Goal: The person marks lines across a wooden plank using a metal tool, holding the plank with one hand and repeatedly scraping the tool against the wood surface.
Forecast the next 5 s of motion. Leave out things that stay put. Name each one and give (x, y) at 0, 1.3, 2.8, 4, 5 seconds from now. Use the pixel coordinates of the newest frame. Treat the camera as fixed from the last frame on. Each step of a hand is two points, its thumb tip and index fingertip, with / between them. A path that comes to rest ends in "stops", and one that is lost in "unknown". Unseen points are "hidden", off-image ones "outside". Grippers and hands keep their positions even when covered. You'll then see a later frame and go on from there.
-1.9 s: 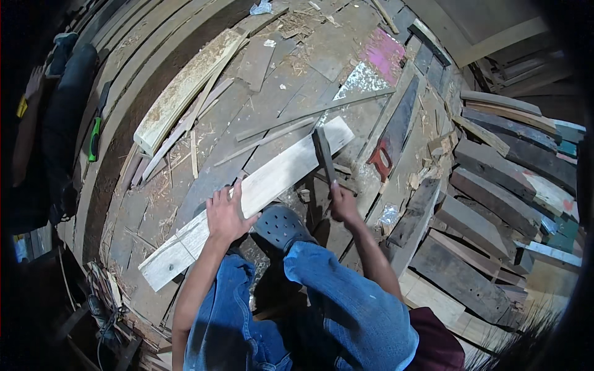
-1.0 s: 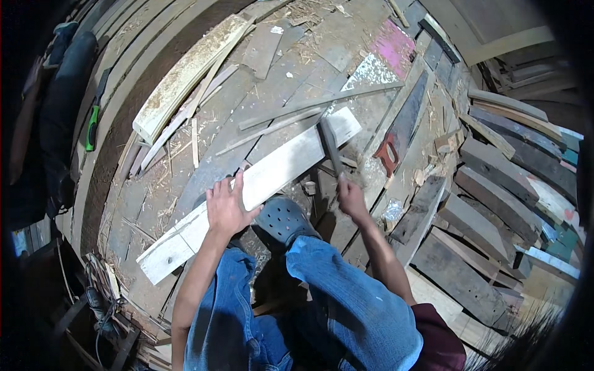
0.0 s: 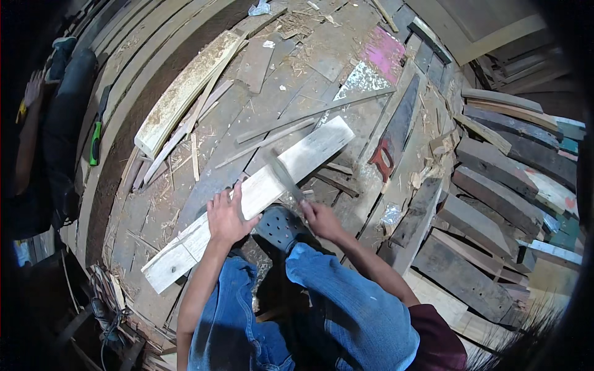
long flat metal file: (289, 183) (335, 171) (310, 188) (364, 170) (334, 177)
left hand: (253, 219)/(234, 183) (236, 227)/(233, 185) unknown
right hand: (306, 197)/(307, 204) (341, 200)/(344, 180) (332, 218)/(329, 196) (342, 202)/(352, 182) (330, 211)/(332, 188)

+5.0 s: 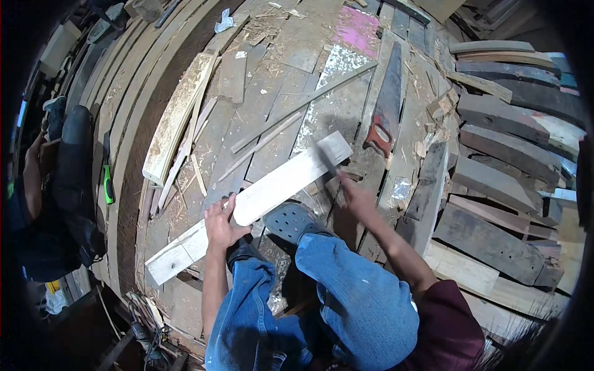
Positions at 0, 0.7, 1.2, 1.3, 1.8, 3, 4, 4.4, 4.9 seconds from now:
long flat metal file: (330, 166) (331, 164) (305, 178) (285, 192) (341, 151) (302, 186) (316, 172) (297, 192) (347, 156)
right hand: (334, 200)/(331, 177) (333, 194)/(328, 171) (318, 212)/(314, 186) (317, 214)/(307, 191) (336, 187)/(338, 163) (333, 207)/(328, 186) (334, 206)/(332, 183) (327, 215)/(322, 194) (344, 193)/(349, 168)

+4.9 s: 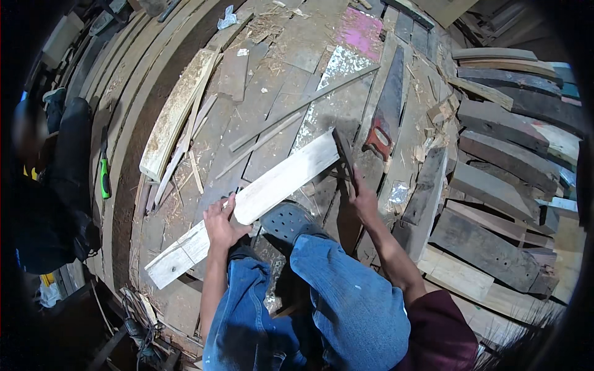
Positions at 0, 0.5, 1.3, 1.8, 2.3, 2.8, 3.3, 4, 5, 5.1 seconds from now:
long flat metal file: (345, 158) (293, 182) (280, 191) (320, 157) (312, 165) (257, 197) (344, 148) (329, 148) (283, 191) (337, 151)
left hand: (245, 229)/(233, 195) (242, 231)/(229, 197) (244, 231)/(231, 197) (248, 225)/(211, 188) stops
right hand: (342, 194)/(347, 169) (322, 207)/(317, 181) (313, 210)/(303, 188) (328, 192)/(328, 167) (310, 203)/(311, 178) (304, 219)/(291, 192) (341, 180)/(344, 158) (326, 192)/(323, 167) (320, 212)/(312, 188) (338, 195)/(339, 168)

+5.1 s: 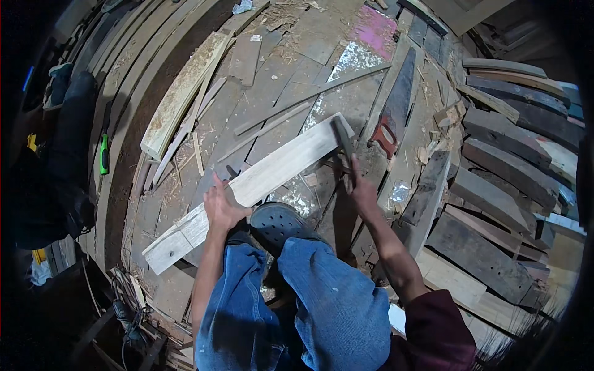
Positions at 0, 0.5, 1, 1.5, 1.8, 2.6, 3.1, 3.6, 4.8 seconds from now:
long flat metal file: (345, 144) (307, 163) (277, 176) (343, 129) (317, 155) (323, 149) (337, 142) (379, 132) (290, 150)
right hand: (342, 188)/(345, 161) (313, 205)/(312, 179) (316, 200)/(310, 173) (347, 163)/(354, 137) (335, 187)/(333, 157) (324, 196)/(322, 169) (324, 190)/(329, 161) (373, 166)/(386, 140) (306, 185)/(305, 146)

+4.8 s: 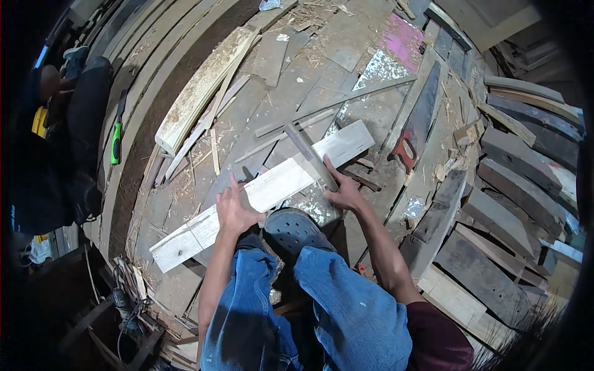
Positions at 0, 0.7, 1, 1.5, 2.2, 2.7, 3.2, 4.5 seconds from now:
pale wooden plank: (265, 190) (261, 196) (260, 197) (282, 187) (294, 169) stops
long flat metal file: (311, 157) (305, 169) (314, 162) (336, 155) (302, 176) (365, 136) (368, 137) (300, 182)
left hand: (261, 215)/(229, 173) (254, 232)/(217, 183) (209, 257)/(174, 220) (234, 245)/(208, 219) (246, 230)/(225, 201) (249, 232)/(225, 198) (265, 221)/(240, 187) (264, 215)/(245, 183)
right hand: (325, 194)/(327, 154) (311, 201)/(319, 167) (324, 192)/(328, 180) (342, 187)/(347, 184) (321, 203)/(328, 202) (373, 158)/(375, 159) (376, 150)/(372, 167) (320, 191)/(331, 192)

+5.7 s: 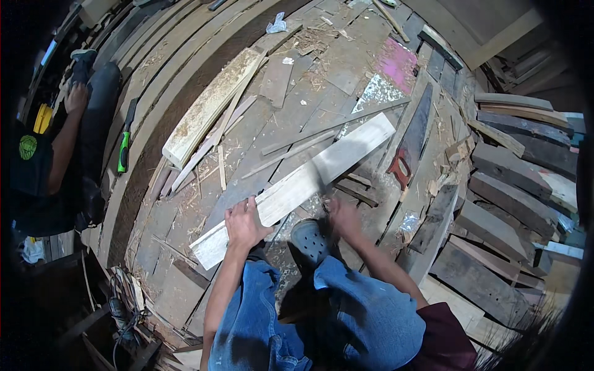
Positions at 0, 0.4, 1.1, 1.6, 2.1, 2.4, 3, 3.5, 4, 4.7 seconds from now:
long flat metal file: (323, 182) (359, 166) (338, 175) (360, 154) (387, 149) (284, 215) (357, 161) (366, 160) (370, 152) (290, 205)
right hand: (329, 205)/(334, 207) (351, 190)/(357, 195) (349, 196)/(356, 196) (361, 174)/(366, 182) (377, 172)/(381, 177) (313, 223)/(324, 221) (363, 184)/(370, 191) (362, 184)/(368, 190) (363, 176)/(366, 185) (318, 215)/(325, 213)

